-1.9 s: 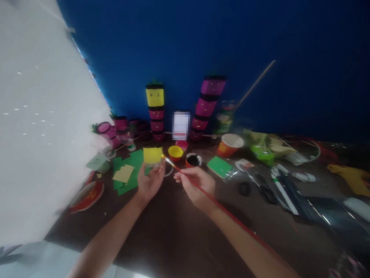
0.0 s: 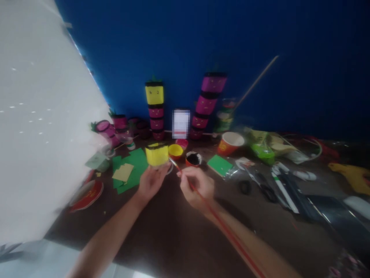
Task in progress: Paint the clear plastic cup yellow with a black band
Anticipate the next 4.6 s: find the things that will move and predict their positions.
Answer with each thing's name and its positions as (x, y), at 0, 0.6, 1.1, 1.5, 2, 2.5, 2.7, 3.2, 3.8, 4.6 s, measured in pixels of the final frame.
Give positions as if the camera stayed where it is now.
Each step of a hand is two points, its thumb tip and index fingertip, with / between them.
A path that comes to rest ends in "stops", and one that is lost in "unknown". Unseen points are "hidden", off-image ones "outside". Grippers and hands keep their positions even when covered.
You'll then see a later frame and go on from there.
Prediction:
long red paintbrush: (214, 215) (215, 213) (212, 214) (212, 216) (215, 215) (215, 214) (216, 215) (220, 219) (223, 220) (228, 221)

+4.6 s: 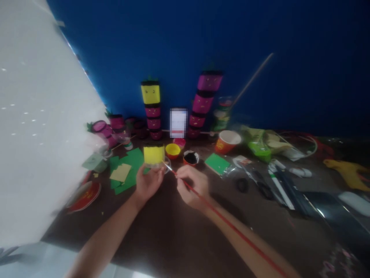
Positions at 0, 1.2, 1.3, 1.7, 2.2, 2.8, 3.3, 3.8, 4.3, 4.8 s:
long red paintbrush: (223, 219) (217, 215) (216, 215) (216, 216) (219, 217) (217, 215) (215, 215) (223, 215) (219, 214) (218, 215)
right hand: (180, 177)/(177, 181) (178, 177)/(175, 176) (178, 177)/(175, 176) (177, 177)/(174, 177) (179, 178)/(176, 178) (178, 176)/(175, 175) (178, 176)/(175, 177) (178, 179)/(176, 182) (177, 175)/(170, 173) (176, 177)/(169, 178)

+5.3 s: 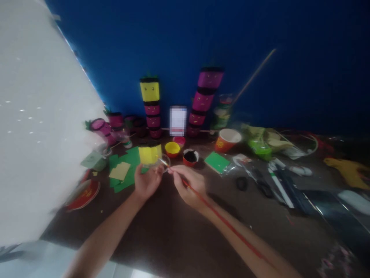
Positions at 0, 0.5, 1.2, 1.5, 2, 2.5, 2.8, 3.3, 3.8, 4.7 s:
long red paintbrush: (216, 213) (220, 216) (214, 210) (215, 209) (222, 211) (221, 208) (221, 207) (225, 210) (224, 211) (222, 206)
right hand: (176, 173)/(170, 172) (176, 176)/(169, 176) (177, 174)/(171, 170) (177, 173)/(171, 170) (178, 176)/(171, 176) (181, 175)/(174, 174) (181, 173)/(174, 171) (181, 177)/(175, 177) (180, 179)/(173, 180) (178, 173)/(172, 173)

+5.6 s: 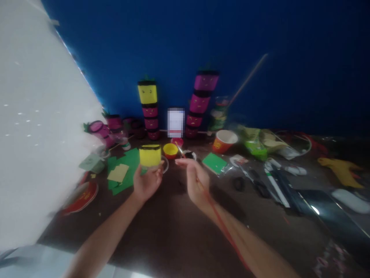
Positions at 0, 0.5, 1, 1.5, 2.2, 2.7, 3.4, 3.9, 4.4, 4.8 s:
clear plastic cup partly painted yellow with a black band: (150, 158) (158, 163) (157, 172) (161, 171) (162, 164) (149, 158) stops
long red paintbrush: (212, 205) (191, 198) (188, 199) (189, 200) (186, 201) (198, 193) (207, 154) (206, 150) (224, 185) (218, 190)
left hand: (144, 163)/(161, 160) (147, 167)/(158, 161) (150, 170)/(159, 168) (150, 168)/(163, 167) (153, 176)/(164, 163) (141, 162)/(156, 158) (140, 160)/(156, 156) (141, 160)/(157, 157) stops
right hand: (190, 163)/(179, 163) (161, 182)/(173, 166) (161, 189)/(169, 169) (162, 185)/(171, 167) (162, 180)/(175, 167) (183, 162)/(183, 158) (180, 147)/(178, 149) (179, 147)/(177, 152) (187, 160)/(181, 160) (179, 164)/(173, 165)

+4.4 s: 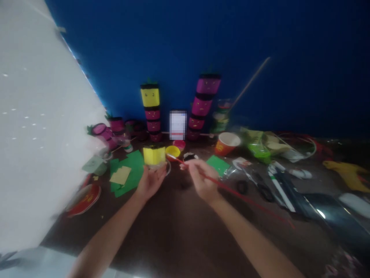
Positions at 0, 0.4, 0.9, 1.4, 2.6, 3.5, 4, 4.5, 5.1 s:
long red paintbrush: (228, 190) (222, 194) (221, 196) (226, 200) (217, 157) (231, 183) (225, 194) (226, 197) (227, 198)
right hand: (190, 163)/(184, 164) (183, 167)/(177, 168) (181, 170)/(176, 176) (189, 169)/(181, 170) (187, 148)/(184, 154) (191, 159)/(184, 162) (184, 164)/(177, 167) (185, 166)/(179, 171) (185, 166)/(178, 168)

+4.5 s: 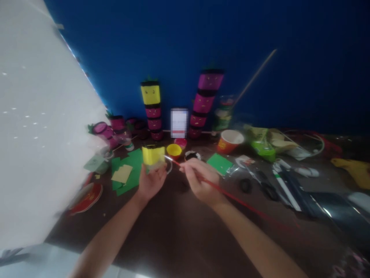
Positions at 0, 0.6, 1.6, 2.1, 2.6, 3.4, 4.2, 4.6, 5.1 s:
long red paintbrush: (229, 196) (230, 197) (233, 201) (207, 149) (205, 149) (226, 187) (228, 192) (227, 195) (225, 194)
left hand: (144, 163)/(160, 159) (145, 163)/(161, 159) (142, 163)/(158, 161) (144, 159)/(152, 154) (145, 158)/(153, 154) (145, 162)/(160, 160) stops
right hand: (186, 164)/(179, 170) (186, 164)/(179, 166) (183, 170)/(176, 176) (182, 145)/(181, 147) (179, 148)/(177, 150) (185, 162)/(182, 162) (185, 165)/(181, 170) (185, 165)/(180, 165) (185, 165)/(180, 167)

